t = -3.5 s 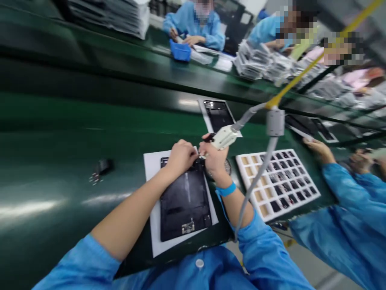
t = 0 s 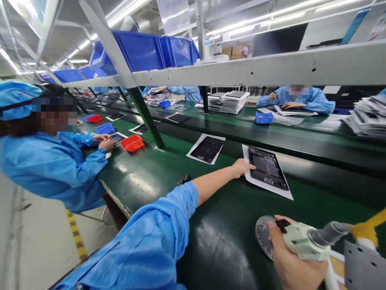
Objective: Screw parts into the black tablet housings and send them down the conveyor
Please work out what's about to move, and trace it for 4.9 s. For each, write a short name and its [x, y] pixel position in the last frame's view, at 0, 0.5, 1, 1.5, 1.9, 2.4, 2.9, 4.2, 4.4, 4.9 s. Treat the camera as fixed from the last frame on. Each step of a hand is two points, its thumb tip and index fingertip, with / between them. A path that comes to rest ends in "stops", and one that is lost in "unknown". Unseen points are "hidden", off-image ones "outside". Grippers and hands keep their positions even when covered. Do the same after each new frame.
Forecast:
white electric screwdriver: hidden [315, 244] [298, 236] [302, 238] [306, 239] [303, 236] [312, 240] [309, 232] stops
black tablet housing on white sheet: [267, 168] [216, 219] [213, 226] stops
small black wired part: hidden hidden hidden [187, 175] [188, 178] [232, 193] [236, 198] hidden hidden hidden
left hand: [257, 167]/[252, 166] [203, 218]/[208, 208] [188, 177]/[189, 175] [188, 182]/[189, 175] [187, 180]/[188, 182] [236, 194]/[234, 197] [238, 196]/[236, 198] [241, 195]/[238, 199] stops

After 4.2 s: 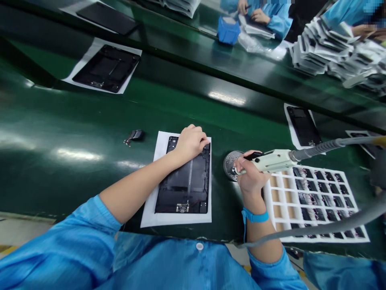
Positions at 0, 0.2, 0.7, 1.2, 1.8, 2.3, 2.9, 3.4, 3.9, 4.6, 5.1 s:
white electric screwdriver: [273, 161] [273, 160] [273, 162] [272, 162] [273, 161] [295, 145] [245, 120] [240, 123] [286, 141] [285, 140] [243, 123]
right hand: [241, 158]/[246, 157] [240, 159]/[245, 157] [240, 159]/[245, 158] [238, 159]/[244, 158] [239, 160]/[245, 158] [246, 144]/[253, 140] [218, 126]/[222, 123] [214, 128]/[219, 126] [253, 140]/[260, 138] [253, 137]/[259, 136] [215, 127]/[220, 124]

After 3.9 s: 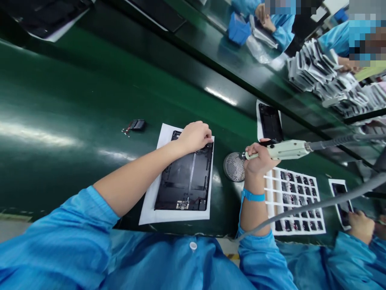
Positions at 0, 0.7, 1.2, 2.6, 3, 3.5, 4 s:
white electric screwdriver: [286, 150] [286, 149] [253, 128] [257, 167] [255, 169] [248, 165] [254, 174]
black tablet housing on white sheet: [186, 173] [186, 173] [186, 173] [186, 173] [187, 178] [215, 84] [222, 63]
left hand: [210, 139]/[208, 141] [210, 139]/[207, 141] [209, 139]/[208, 140] [156, 172]/[150, 155] [165, 166]/[153, 164] [179, 86]/[175, 81] [226, 103]/[218, 100]
right hand: [256, 145]/[263, 144] [257, 142]/[262, 142] [225, 128]/[229, 126] [244, 164]/[242, 161] [240, 164]/[240, 160] [241, 168]/[242, 172] [242, 172]/[239, 175]

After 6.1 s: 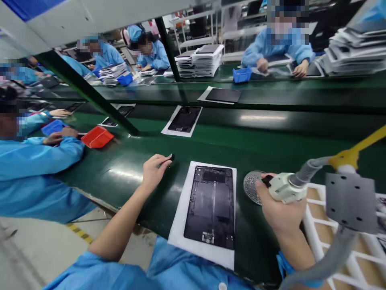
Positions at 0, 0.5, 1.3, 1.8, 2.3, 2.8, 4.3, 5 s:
white electric screwdriver: [286, 188] [284, 188] [297, 188] [295, 185] [291, 182] [291, 183] [262, 155] [251, 160]
small black wired part: [171, 158] [198, 170] [228, 172] [231, 174] [231, 174] [232, 174] [235, 175] [233, 178]
left hand: [170, 161]/[171, 160] [198, 165]/[197, 166] [231, 169]/[229, 170] [234, 171]/[232, 173] [234, 171]/[232, 173] [234, 172]/[232, 173] [235, 172]/[233, 173] [232, 178]/[232, 177]
right hand: [254, 181]/[266, 180] [257, 183]/[264, 181] [260, 180]/[270, 179] [258, 179]/[266, 178] [257, 179]/[264, 176] [256, 179]/[264, 177] [235, 159]/[242, 156] [228, 161]/[236, 159]

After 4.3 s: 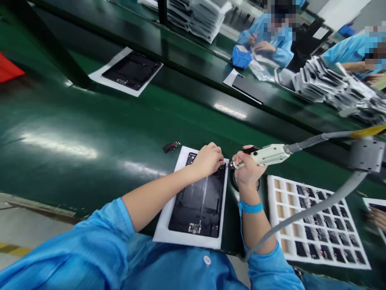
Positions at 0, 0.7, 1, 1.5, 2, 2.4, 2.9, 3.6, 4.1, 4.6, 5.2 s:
white electric screwdriver: [269, 155] [254, 157] [271, 165] [262, 164] [259, 162] [259, 162] [271, 165] [268, 164] [269, 164] [268, 157] [255, 156]
left hand: [223, 162]/[221, 163] [221, 169]/[220, 167] [225, 178]/[223, 171] [221, 175]/[218, 173] [219, 174]/[217, 174] [220, 174]/[219, 174] [220, 173]/[219, 173] [221, 175]/[218, 174] [223, 177]/[219, 175] [220, 176]/[219, 164] [218, 172]/[219, 163]
right hand: [240, 153]/[245, 151] [230, 154]/[237, 153] [239, 158]/[245, 157] [234, 159]/[240, 157] [232, 159]/[237, 156] [232, 161]/[239, 156] [238, 161]/[244, 158] [235, 161]/[241, 158] [235, 161]/[240, 158] [238, 154]/[244, 152] [228, 154]/[234, 152]

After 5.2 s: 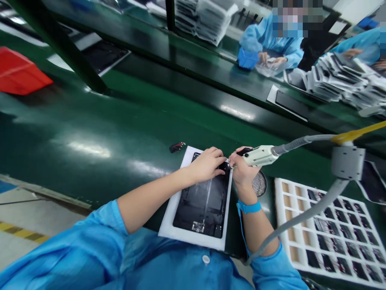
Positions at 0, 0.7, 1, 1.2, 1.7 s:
white electric screwdriver: [260, 156] [274, 172] [275, 173] [273, 170] [270, 168]
small black wired part: [177, 147] [166, 155] [152, 152] [155, 143] [153, 160]
left hand: [223, 172]/[224, 163] [169, 150]/[171, 150] [156, 149]/[155, 148] [157, 142]/[154, 144] [158, 158]/[155, 151]
right hand: [232, 153]/[238, 152] [251, 165]/[257, 164] [248, 167]/[257, 165] [248, 167]/[254, 166] [253, 169]/[252, 164]

